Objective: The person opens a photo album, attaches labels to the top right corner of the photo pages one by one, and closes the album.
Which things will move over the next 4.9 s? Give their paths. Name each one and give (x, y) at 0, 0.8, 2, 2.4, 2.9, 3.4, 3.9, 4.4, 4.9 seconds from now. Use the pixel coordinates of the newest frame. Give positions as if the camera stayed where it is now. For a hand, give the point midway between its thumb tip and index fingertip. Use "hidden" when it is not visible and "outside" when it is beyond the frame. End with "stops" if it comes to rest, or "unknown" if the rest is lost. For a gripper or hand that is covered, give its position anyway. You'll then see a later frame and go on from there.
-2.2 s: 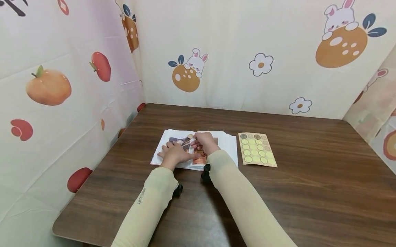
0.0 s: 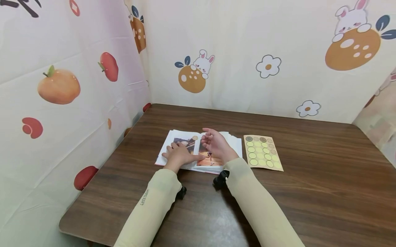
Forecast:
left hand: (190, 150) (196, 146) (228, 135) (238, 137) (251, 141) (251, 144) (254, 145) (255, 145) (253, 148)
right hand: (204, 132) (230, 134) (258, 134) (266, 135) (277, 138) (288, 141) (287, 146) (285, 147) (283, 146)

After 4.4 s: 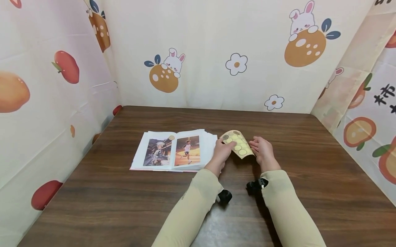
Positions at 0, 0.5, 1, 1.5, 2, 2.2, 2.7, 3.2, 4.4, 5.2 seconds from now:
yellow sticker sheet: (238, 144) (239, 143) (235, 133) (232, 132) (236, 128) (234, 123) (227, 122) (225, 124) (233, 126) (234, 140)
left hand: (230, 140) (228, 143) (223, 134) (222, 133) (223, 127) (237, 132) (234, 130) (233, 130) (232, 136) (235, 145)
right hand: (256, 139) (254, 139) (247, 133) (243, 134) (247, 128) (245, 126) (240, 124) (240, 125) (253, 124) (256, 123)

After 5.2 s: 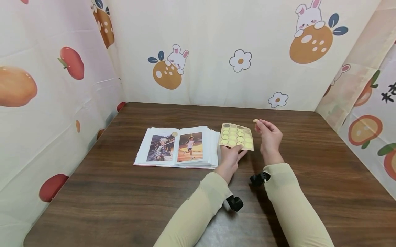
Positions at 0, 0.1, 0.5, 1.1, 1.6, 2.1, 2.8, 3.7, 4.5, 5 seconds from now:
yellow sticker sheet: (236, 137) (238, 139) (242, 142) stops
round gold sticker: (256, 121) (255, 121) (251, 124) (248, 125) (244, 124) (236, 123) (227, 124) (216, 127) (202, 133) (198, 136)
left hand: (237, 142) (240, 143) (253, 154) (240, 141) (217, 129) (202, 127) (190, 132) (202, 147) stops
right hand: (260, 120) (258, 121) (255, 125) (253, 124) (248, 124) (240, 123) (231, 124) (219, 127) (205, 133) (202, 136)

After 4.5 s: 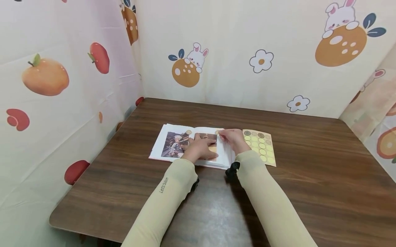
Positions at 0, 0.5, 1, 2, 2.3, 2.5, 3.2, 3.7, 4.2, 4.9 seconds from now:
left hand: (217, 147) (217, 148) (217, 148) (217, 148) (217, 148) (217, 148) (217, 147) (219, 157) (213, 148) (177, 138)
right hand: (220, 132) (217, 135) (221, 135) (216, 139) (215, 138) (217, 136) (230, 133) (223, 144) stops

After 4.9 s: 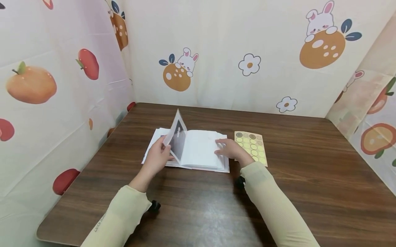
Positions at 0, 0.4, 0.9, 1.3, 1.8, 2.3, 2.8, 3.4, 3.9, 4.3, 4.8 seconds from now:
yellow sticker sheet: (251, 148) (251, 148) (251, 148) (251, 148) (251, 148) (251, 148) (251, 148) (250, 147) (250, 145) (245, 148) (246, 140)
left hand: (170, 142) (156, 147) (151, 152) (157, 148) (186, 134) (205, 130) (224, 130) (239, 135) (243, 139) (238, 141) (242, 138)
right hand: (216, 147) (216, 147) (216, 147) (221, 138) (242, 132) (256, 133) (266, 135) (268, 138) (263, 139) (261, 140) (260, 139)

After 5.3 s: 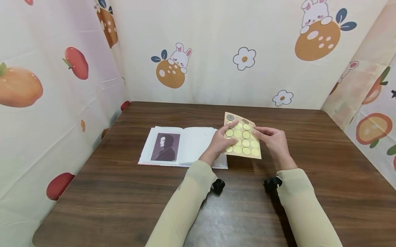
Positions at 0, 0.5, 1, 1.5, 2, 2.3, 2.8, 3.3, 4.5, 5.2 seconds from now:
yellow sticker sheet: (242, 137) (242, 137) (241, 137) (242, 138) (243, 138) (243, 138) (245, 144) (249, 151) (241, 153) (241, 153)
round gold sticker: hidden hidden hidden (254, 128) (258, 127) (263, 126) (262, 124) (263, 124) (248, 125) (235, 124)
left hand: (239, 132) (239, 131) (237, 132) (237, 132) (238, 132) (238, 133) (241, 136) (245, 143) (227, 130) (213, 130)
right hand: (255, 130) (255, 129) (253, 128) (256, 128) (261, 126) (266, 124) (267, 124) (266, 124) (252, 125) (239, 125)

